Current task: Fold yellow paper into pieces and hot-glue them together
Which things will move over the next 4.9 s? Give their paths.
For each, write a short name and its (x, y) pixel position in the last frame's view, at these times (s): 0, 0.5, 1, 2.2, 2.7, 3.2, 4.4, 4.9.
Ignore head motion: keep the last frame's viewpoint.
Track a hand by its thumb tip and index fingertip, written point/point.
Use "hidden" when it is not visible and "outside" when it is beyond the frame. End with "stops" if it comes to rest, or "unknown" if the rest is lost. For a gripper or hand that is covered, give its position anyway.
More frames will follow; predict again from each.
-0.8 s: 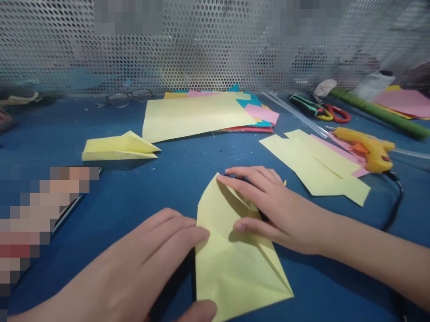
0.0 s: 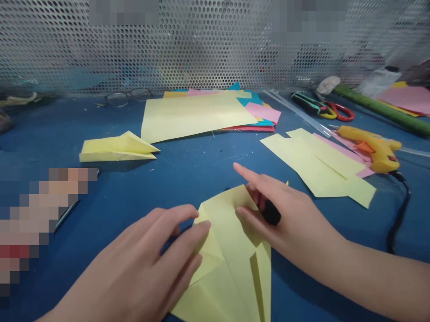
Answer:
partly folded yellow paper sheet: (225, 258) (224, 263) (226, 264) (228, 267) (227, 268) stops
left hand: (185, 252)/(206, 232) (175, 267)/(203, 233) (170, 259)/(206, 228) (178, 260)/(212, 226) (178, 260)/(213, 226) (170, 269)/(218, 230) (164, 266)/(218, 230) (166, 267)/(218, 231)
right hand: (246, 204)/(231, 167) (238, 232)/(225, 234) (237, 250)/(224, 244) (238, 248)/(226, 248) (228, 207)/(225, 200) (229, 226)/(221, 203) (278, 225)/(245, 229) (255, 265)/(263, 245)

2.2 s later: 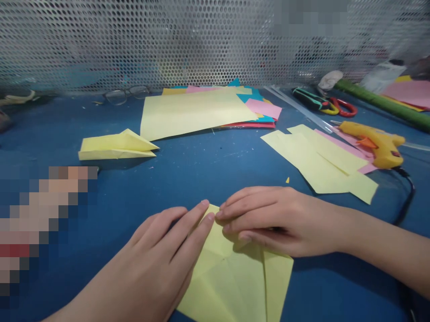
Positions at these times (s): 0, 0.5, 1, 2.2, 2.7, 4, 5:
left hand: (179, 257)/(212, 223) (179, 256)/(214, 223) (171, 265)/(219, 227) (165, 263)/(219, 227) (167, 263)/(219, 228) (172, 268)/(208, 239) (174, 267)/(202, 247)
right hand: (239, 244)/(226, 245) (229, 204)/(225, 197) (230, 222)/(222, 200) (279, 221)/(246, 226) (256, 261)/(264, 241) (224, 282)/(217, 224) (242, 214)/(224, 215)

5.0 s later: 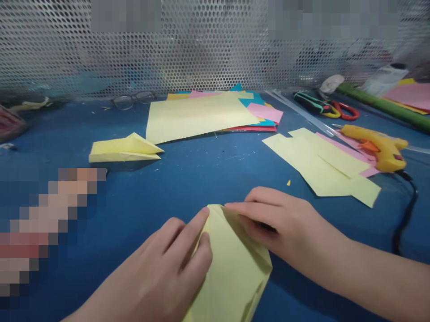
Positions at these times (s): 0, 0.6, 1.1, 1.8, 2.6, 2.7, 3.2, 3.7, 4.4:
left hand: (178, 265)/(204, 247) (183, 268)/(212, 238) (182, 267)/(215, 236) (206, 264)/(217, 233) (198, 263)/(213, 248) (199, 266)/(213, 248) (224, 270)/(228, 221) (218, 275)/(227, 221) (225, 277)/(228, 218)
right hand: (243, 215)/(226, 216) (243, 228)/(242, 241) (241, 229)/(237, 239) (242, 229)/(219, 213) (245, 230)/(234, 227) (247, 228)/(249, 235) (253, 231)/(259, 241) (254, 226)/(262, 244) (251, 229)/(246, 234)

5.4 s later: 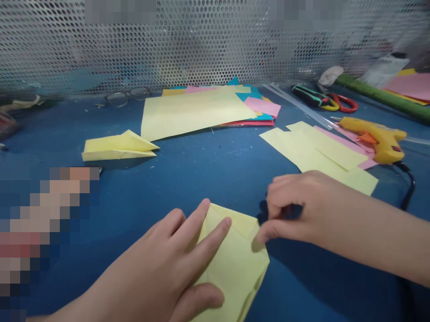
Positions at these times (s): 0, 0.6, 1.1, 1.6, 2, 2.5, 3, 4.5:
partly folded yellow paper sheet: (224, 264) (224, 265) (222, 267) (221, 266) (220, 265) (218, 267) (219, 265) (218, 202)
left hand: (220, 285)/(229, 225) (220, 277)/(232, 219) (215, 277)/(219, 215) (213, 274)/(221, 218) (219, 274)/(218, 218) (216, 271)/(217, 225) (212, 266)/(219, 227) (188, 237)/(213, 225)
right hand: (250, 230)/(279, 233) (242, 228)/(236, 226) (236, 218)/(234, 236) (245, 230)/(245, 233) (241, 250)/(228, 262) (247, 309)/(248, 299) (224, 298)/(221, 245) (233, 244)/(220, 190)

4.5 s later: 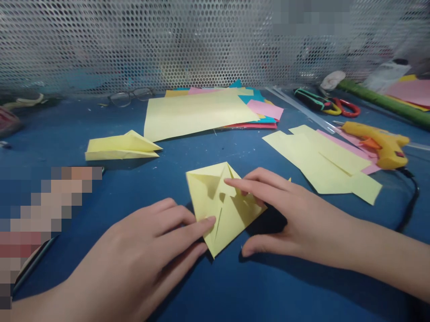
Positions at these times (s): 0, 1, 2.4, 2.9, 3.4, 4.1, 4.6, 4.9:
partly folded yellow paper sheet: (223, 205) (219, 215) (215, 212) (215, 212) (215, 211) stops
left hand: (193, 240)/(218, 227) (193, 284)/(212, 269) (198, 311)/(231, 273) (211, 309)/(238, 260) (196, 289)/(232, 266) (228, 321)/(241, 257) outside/(240, 258) outside/(250, 248)
right hand: (238, 248)/(225, 192) (263, 213)/(262, 230) (243, 221)/(261, 227) (246, 228)/(267, 225) (246, 217)/(267, 225) (245, 215)/(267, 225) (246, 214)/(271, 223) (246, 219)/(270, 226)

